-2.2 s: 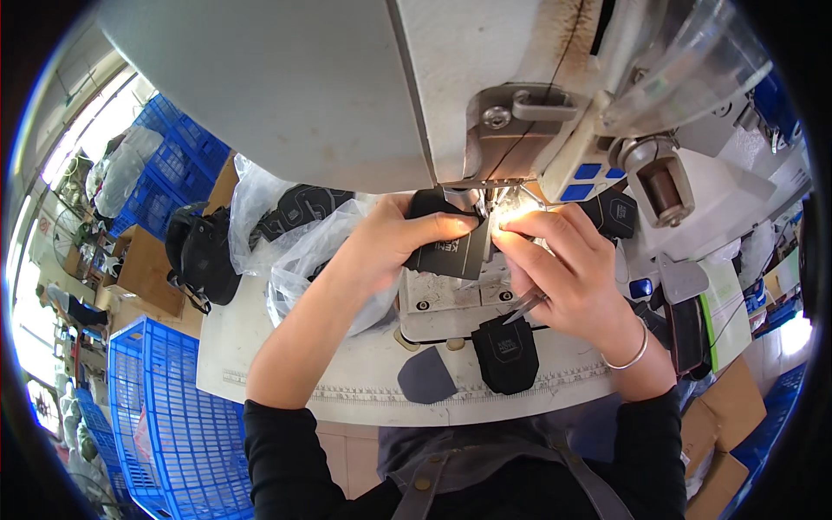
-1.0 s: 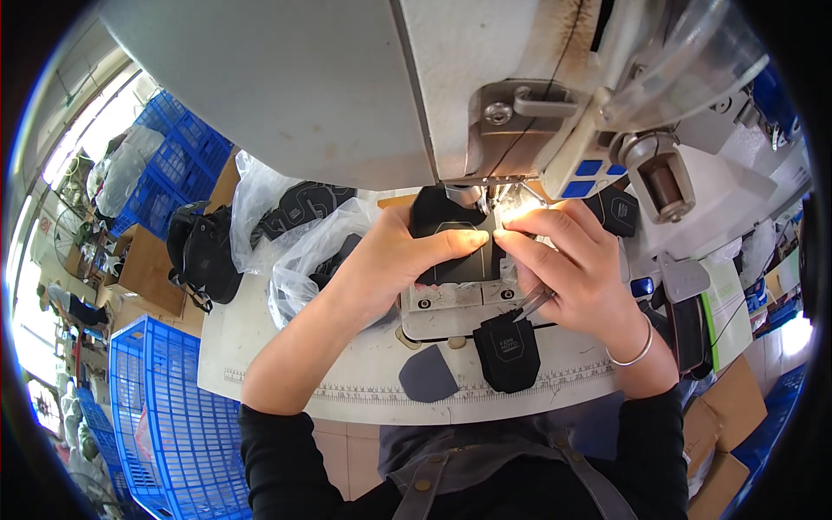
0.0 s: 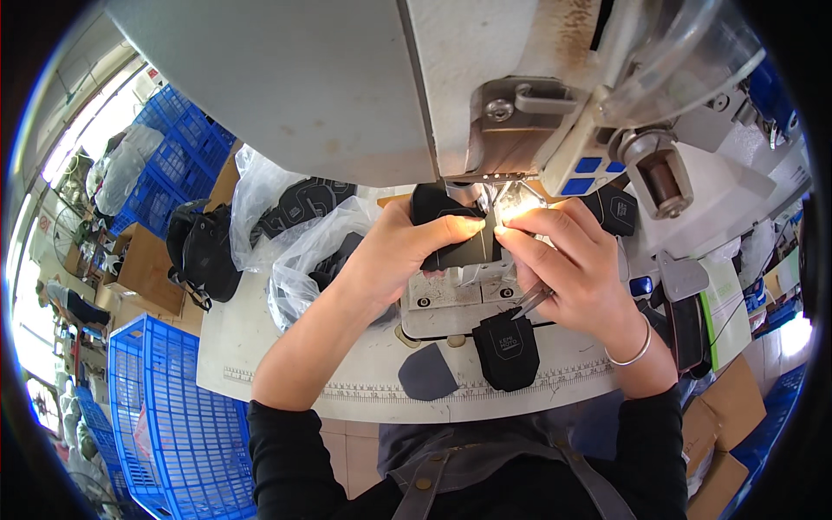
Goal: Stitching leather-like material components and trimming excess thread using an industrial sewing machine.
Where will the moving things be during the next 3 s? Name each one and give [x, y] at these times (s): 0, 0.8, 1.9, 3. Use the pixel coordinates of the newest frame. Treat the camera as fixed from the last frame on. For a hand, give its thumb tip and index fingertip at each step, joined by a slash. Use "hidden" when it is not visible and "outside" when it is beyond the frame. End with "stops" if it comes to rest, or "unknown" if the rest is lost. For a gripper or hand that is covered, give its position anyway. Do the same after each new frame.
metal thread snips: [532, 300] [533, 305] [522, 294] [667, 272]
left hand: [474, 222]/[477, 212] [475, 230]/[474, 218] [463, 201]/[467, 206] [458, 201]/[470, 215]
right hand: [527, 265]/[513, 235] [529, 271]/[517, 243] [526, 257]/[512, 227] [675, 266]/[684, 278]

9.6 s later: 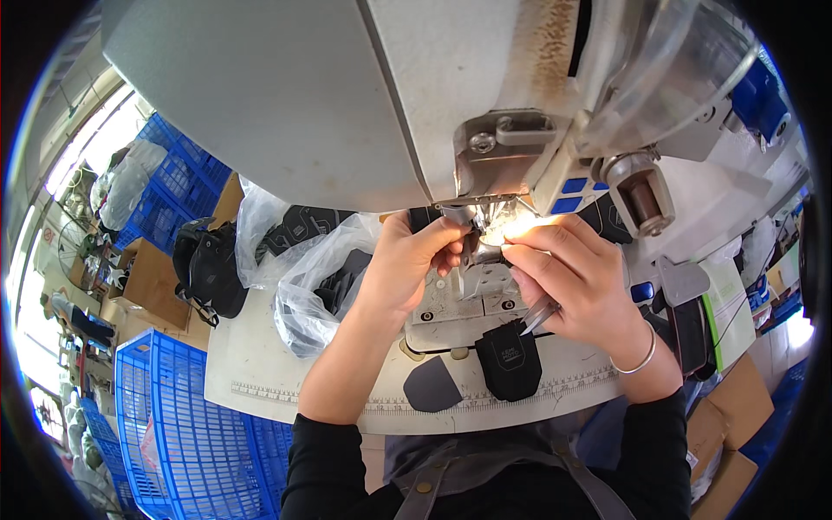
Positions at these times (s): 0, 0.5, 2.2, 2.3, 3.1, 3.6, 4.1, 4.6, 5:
black leather patch with logo: [434, 224] [390, 226] [494, 407] [494, 407] [417, 359] [313, 215] [317, 233] stops
metal thread snips: [541, 315] [550, 317] [532, 372] [532, 373] [590, 393] [635, 492] [648, 488] [621, 437] [603, 407]
left hand: [457, 221]/[455, 225] [416, 241]/[419, 254] [488, 407]/[509, 381] [486, 407]/[508, 381] [401, 366]/[413, 342] [295, 216]/[291, 189] [420, 344]/[421, 329] [434, 395]/[428, 362] [443, 383]/[440, 361]
right hand: [529, 277]/[521, 254] [529, 278]/[525, 262] [536, 383]/[526, 355] [535, 382]/[523, 355] [568, 408]/[550, 360] outside outside outside outside

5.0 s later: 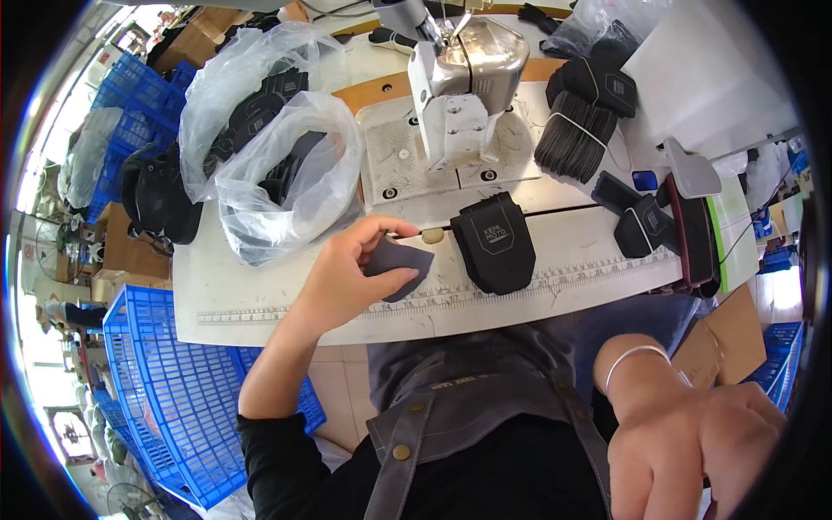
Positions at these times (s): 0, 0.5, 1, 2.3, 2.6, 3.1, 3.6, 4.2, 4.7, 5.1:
metal thread snips: [636, 301] [601, 262] [534, 287] [564, 302] [560, 309] [577, 299] [579, 305] [571, 290] [571, 305] [558, 292]
gray fabric piece: [399, 268] [423, 279] [421, 251] [480, 275] [478, 271] [476, 248] [472, 250] [472, 259] [488, 256] [485, 246]
black leather patch with logo: [495, 244] [495, 244] [492, 242] [461, 301] [456, 300] [450, 287] [452, 286] [450, 295] [450, 283] [448, 275]
left hand: [416, 274]/[410, 245] [425, 284]/[414, 268] [410, 249]/[408, 237] [474, 299]/[463, 259] [465, 297]/[461, 267] [457, 273]/[446, 259] [459, 279]/[449, 261] [462, 293]/[451, 268] [456, 274]/[467, 249] [452, 251]/[454, 243]
right hand: [718, 492]/[693, 513] [546, 256]/[540, 244] [509, 290]/[525, 223] [504, 311]/[522, 298] [500, 325]/[516, 303] [517, 312]/[512, 307] [515, 319]/[514, 319] [505, 316]/[514, 312] [507, 302]/[521, 299] [500, 306]/[516, 309]

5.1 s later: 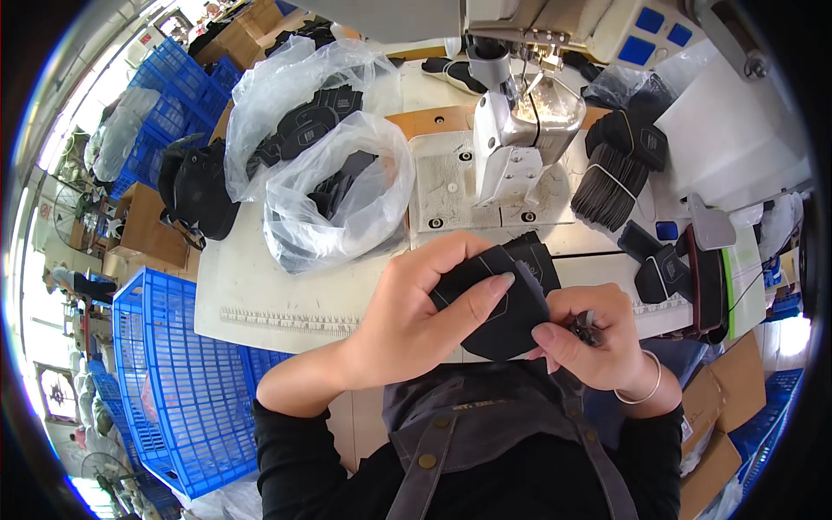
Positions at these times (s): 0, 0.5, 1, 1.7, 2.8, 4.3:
metal thread snips: [584, 329] [584, 322] [580, 299] [568, 173] [563, 168] [570, 165]
gray fabric piece: [528, 283] [531, 271] [535, 255] [518, 143] hidden hidden
black leather patch with logo: [493, 305] [494, 295] [496, 280] [482, 174] [479, 161] [479, 153]
left hand: [502, 285]/[502, 278] [504, 279]/[511, 272] [510, 252]/[503, 251] [488, 136]/[492, 135] [494, 123]/[495, 108] [494, 120]/[486, 116]
right hand: [532, 338]/[545, 341] [530, 317]/[543, 321] [530, 297]/[546, 313] [526, 169]/[533, 214] [522, 162]/[527, 207] [525, 163]/[524, 204]

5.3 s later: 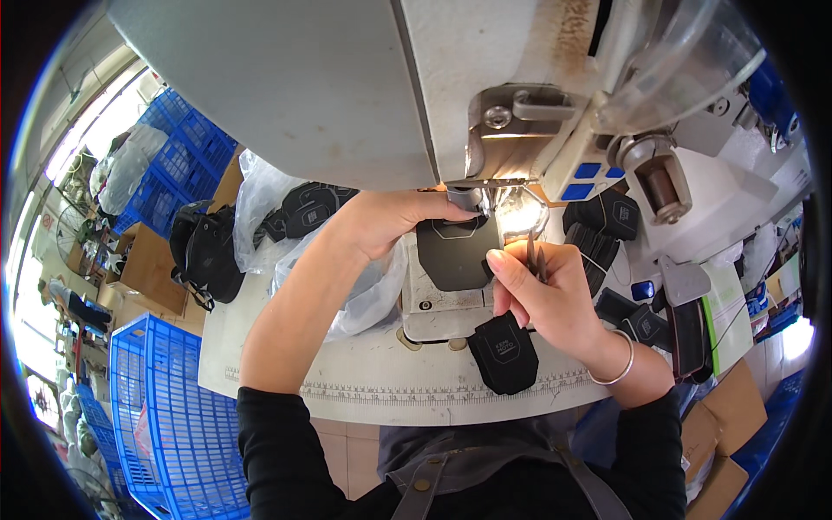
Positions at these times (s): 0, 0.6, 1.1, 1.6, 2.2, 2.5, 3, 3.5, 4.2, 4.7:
metal thread snips: hidden [655, 266] [668, 277] [668, 278] [616, 285] [530, 260] [528, 264] [529, 262] [541, 296] [521, 312]
left hand: [465, 212]/[472, 205] [449, 212]/[458, 206] [458, 208]/[465, 207] [458, 212]/[466, 212] [454, 217]/[463, 209] [460, 211]/[468, 209] [460, 213]/[469, 207] [460, 209]/[470, 208] [466, 249]/[471, 243] [460, 250]/[470, 245]

